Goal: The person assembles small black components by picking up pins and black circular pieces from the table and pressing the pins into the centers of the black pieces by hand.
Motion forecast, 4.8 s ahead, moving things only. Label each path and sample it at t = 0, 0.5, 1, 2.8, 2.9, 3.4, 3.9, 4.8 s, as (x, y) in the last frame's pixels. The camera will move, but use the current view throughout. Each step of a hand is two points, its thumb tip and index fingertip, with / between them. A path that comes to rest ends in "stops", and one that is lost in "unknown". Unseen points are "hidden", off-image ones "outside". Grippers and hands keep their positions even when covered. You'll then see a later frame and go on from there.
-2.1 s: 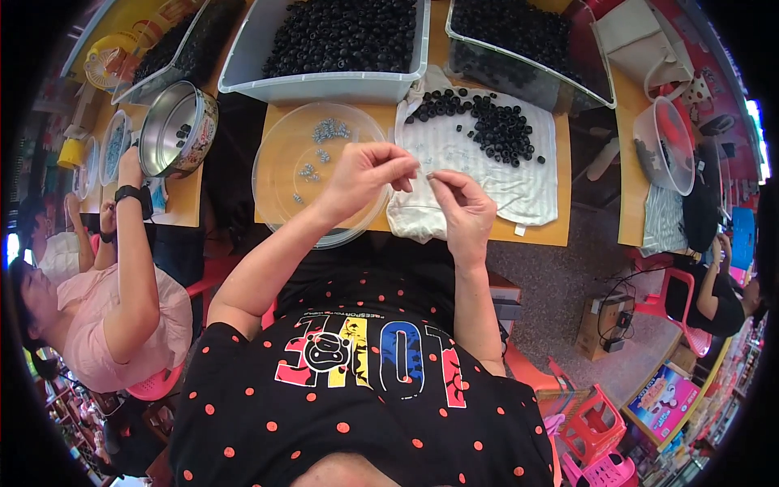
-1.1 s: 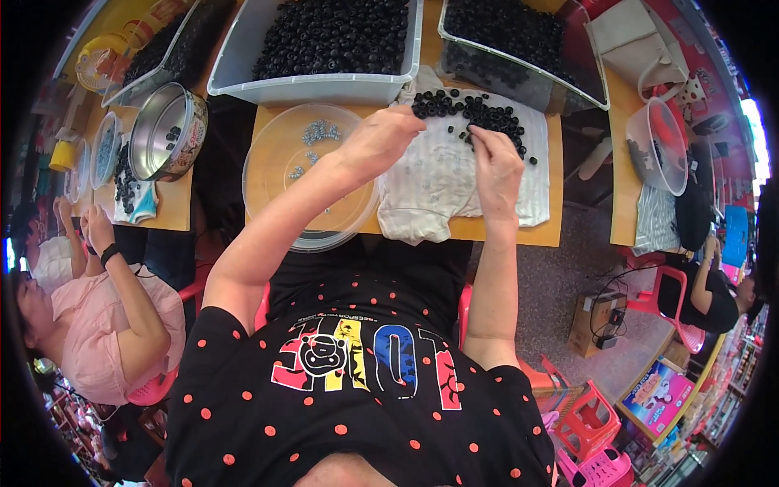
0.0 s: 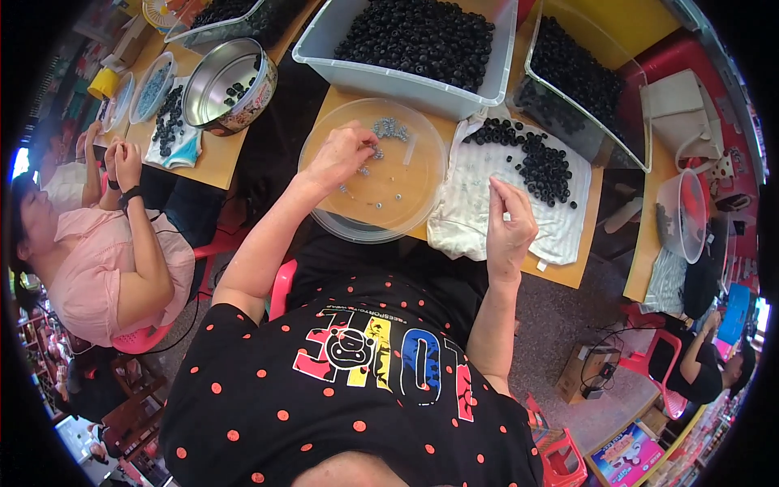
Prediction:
thin metal pin: (492, 179) (455, 192) (478, 202) (484, 203) (483, 203) (482, 207) (476, 202) (492, 203)
small gray cap: hidden (454, 190) (479, 200) (483, 202) (482, 202) (482, 206) (478, 202) (490, 203)
left hand: (370, 150)/(374, 139) (446, 190)/(459, 184) (471, 202)/(477, 197) (482, 195)/(490, 187) (480, 203)/(489, 195) (475, 207)/(483, 201) (477, 191)/(468, 200) (484, 207)/(497, 192)
right hand: (495, 190)/(497, 179) (457, 199)/(457, 186) (477, 209)/(477, 199) (488, 208)/(486, 202) (483, 210)/(479, 204) (483, 212)/(478, 206) (477, 211)/(487, 207) (489, 212)/(491, 209)

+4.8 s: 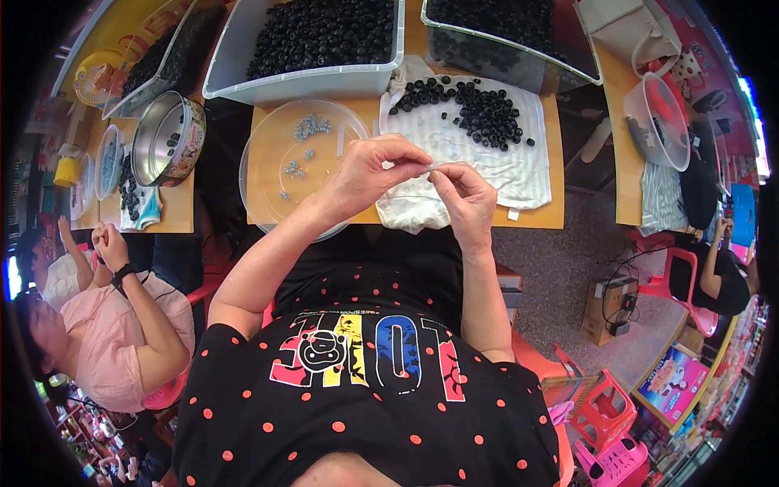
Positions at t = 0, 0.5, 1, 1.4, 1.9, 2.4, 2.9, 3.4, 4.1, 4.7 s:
black circular piece: (531, 142) (531, 142) (531, 142) (531, 142) (531, 142) (461, 179) (424, 191) (432, 191) (431, 210) (404, 180)
left hand: (422, 174)/(432, 154) (410, 168)/(407, 165) (389, 175)/(396, 175) (398, 171)/(407, 163) (414, 181)/(420, 173) (427, 187)/(435, 176) (416, 189)/(426, 183) (425, 193)/(433, 185) (424, 205)/(439, 202) (400, 178)/(413, 174)
right hand: (433, 176)/(434, 173) (467, 162)/(469, 157) (463, 182)/(465, 174) (460, 189)/(462, 181) (535, 151)/(539, 141) (463, 191)/(468, 175) (463, 189)/(464, 180) (451, 200)/(456, 190) (446, 172)/(446, 170) (447, 117)/(447, 110)

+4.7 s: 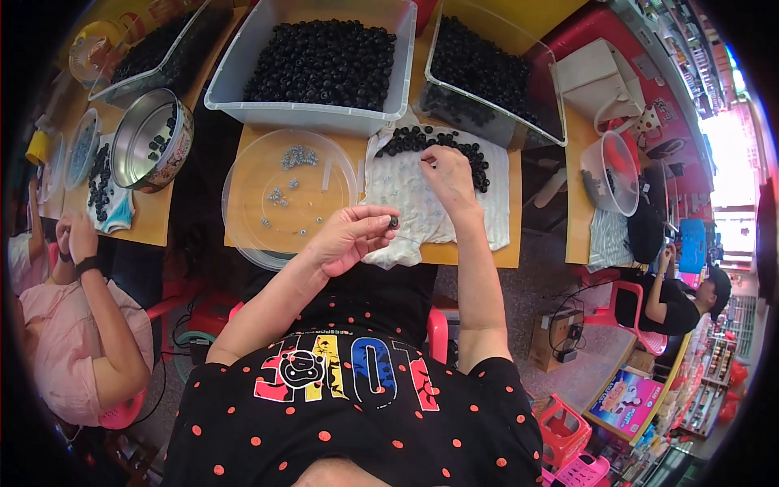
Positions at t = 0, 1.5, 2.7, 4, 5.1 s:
black circular piece: (393, 222) (408, 216) hidden hidden hidden
black circular piece: hidden hidden hidden (405, 219) (387, 202)
left hand: (383, 218)/(394, 215) (398, 213)/(405, 206) (362, 131)/(368, 115) (399, 224)/(406, 212) (381, 208)/(385, 195)
right hand: (424, 163)/(425, 157) (410, 225)/(413, 217) (449, 203)/(453, 191) (411, 224)/(410, 214) (465, 219)/(467, 211)

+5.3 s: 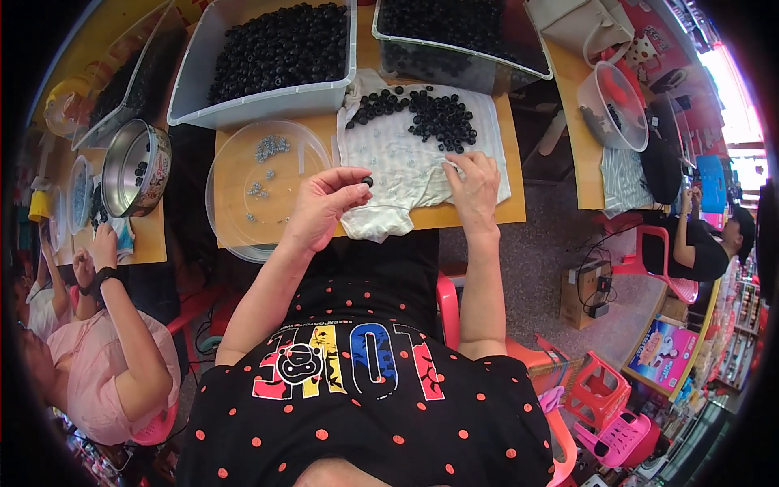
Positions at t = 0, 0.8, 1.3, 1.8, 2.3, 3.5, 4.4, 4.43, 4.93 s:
black circular piece: (368, 181) (385, 192) (385, 201) (386, 185) (387, 187) hidden hidden hidden hidden
black circular piece: hidden hidden hidden hidden hidden hidden (424, 176) (418, 180) (380, 198)
small gray cap: hidden (453, 169) (441, 172) (430, 175) (389, 192) hidden hidden hidden hidden
left hand: (361, 187)/(366, 174) (374, 193)/(380, 185) (375, 199)/(386, 194) (373, 184)/(378, 180) (374, 185)/(379, 180) (297, 96)/(301, 82) (392, 187)/(395, 175) (394, 186)/(396, 176) (376, 201)/(383, 189)
right hand: (446, 170)/(451, 162) (392, 203)/(398, 192) (449, 177)/(451, 167) (434, 182)/(437, 172) (392, 200)/(398, 190) (438, 183)/(440, 170) (422, 187)/(429, 169) (418, 190)/(424, 172) (442, 181)/(443, 172)

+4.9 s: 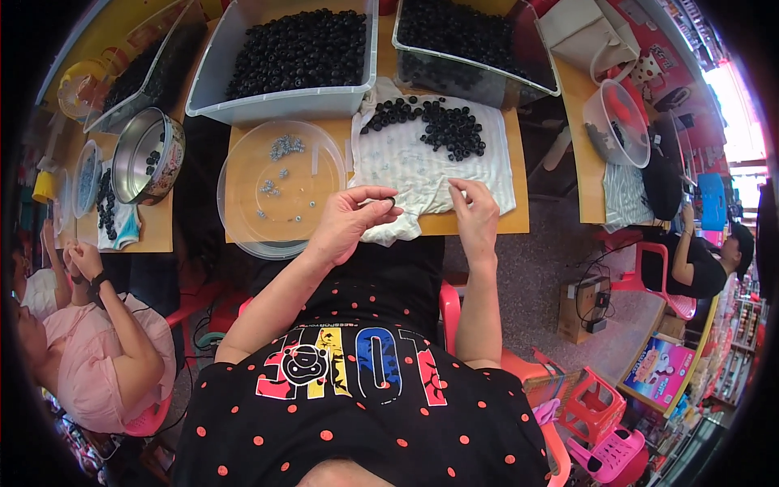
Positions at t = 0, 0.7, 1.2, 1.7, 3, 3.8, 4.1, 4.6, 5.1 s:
left hand: (387, 204)/(394, 194) (391, 206)/(396, 193) (387, 200)/(393, 192) (387, 202)/(393, 195) (386, 189)/(391, 182) (389, 190)/(395, 181) (389, 196)/(397, 183) (391, 203)/(398, 178) (303, 64)/(305, 48)
right hand: (451, 190)/(452, 181) (411, 207)/(414, 199) (420, 196)/(420, 184) (453, 162)/(455, 155) (410, 196)/(411, 183) (405, 201)/(407, 189) (403, 206)/(407, 189) (390, 218)/(386, 199) (470, 169)/(471, 164)

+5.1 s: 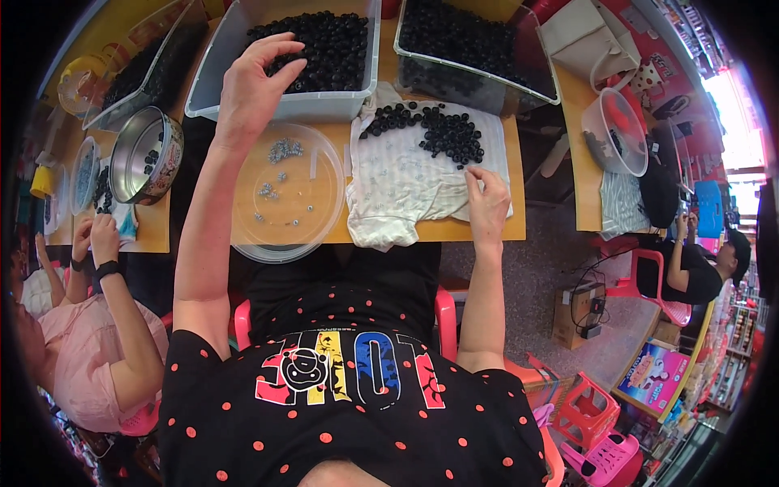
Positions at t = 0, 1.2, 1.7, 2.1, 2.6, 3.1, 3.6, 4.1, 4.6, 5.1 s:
small gray cap: hidden (460, 167) (460, 167) (460, 167) (450, 172) (440, 176) (405, 194) (402, 198) hidden hidden
left hand: (304, 67)/(306, 51) (384, 203)/(390, 196) (379, 192)/(384, 185) (386, 197)/(391, 190) (390, 204)/(401, 199) (388, 197)/(397, 190) (386, 194)/(392, 185) (389, 197)/(394, 188) (386, 202)/(393, 193) (386, 211)/(388, 189)
right hand: (468, 176)/(469, 171) (434, 182)/(434, 176) (423, 177)/(426, 172) (403, 205)/(410, 199) (444, 176)/(446, 169) (442, 182)/(444, 176) (410, 200)/(409, 189) (405, 206)/(408, 197) (400, 214)/(406, 206) (390, 228)/(388, 204)

